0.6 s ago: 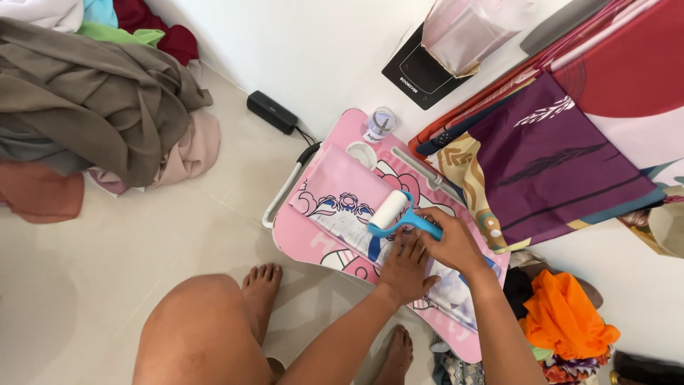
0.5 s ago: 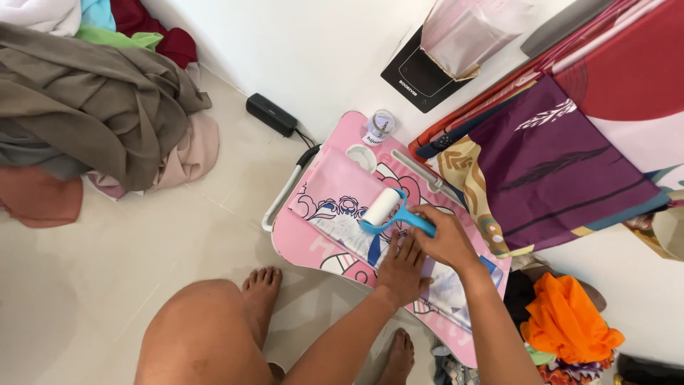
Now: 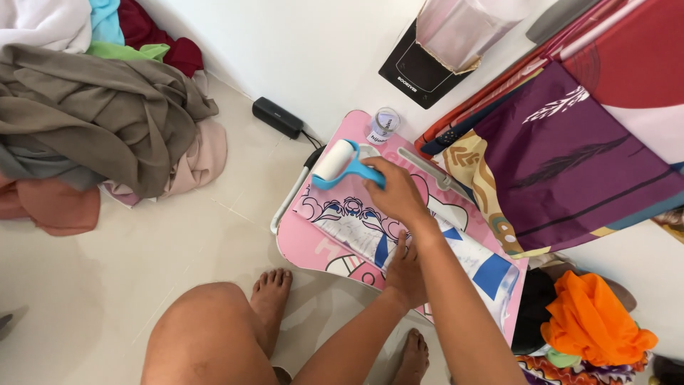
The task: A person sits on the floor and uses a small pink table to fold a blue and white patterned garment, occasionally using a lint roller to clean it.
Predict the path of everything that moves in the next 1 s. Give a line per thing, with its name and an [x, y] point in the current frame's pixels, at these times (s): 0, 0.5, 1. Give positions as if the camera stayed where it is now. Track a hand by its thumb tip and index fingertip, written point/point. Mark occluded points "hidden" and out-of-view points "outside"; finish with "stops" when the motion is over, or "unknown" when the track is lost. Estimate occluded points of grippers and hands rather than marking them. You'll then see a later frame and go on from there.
blue and white lint roller: [344, 166] [438, 217] [524, 286]
left hand: [439, 284]/[435, 254] [376, 211]/[383, 187] [378, 213]/[370, 185]
right hand: [367, 184]/[361, 163] [456, 232]/[452, 214] [553, 302]/[542, 285]

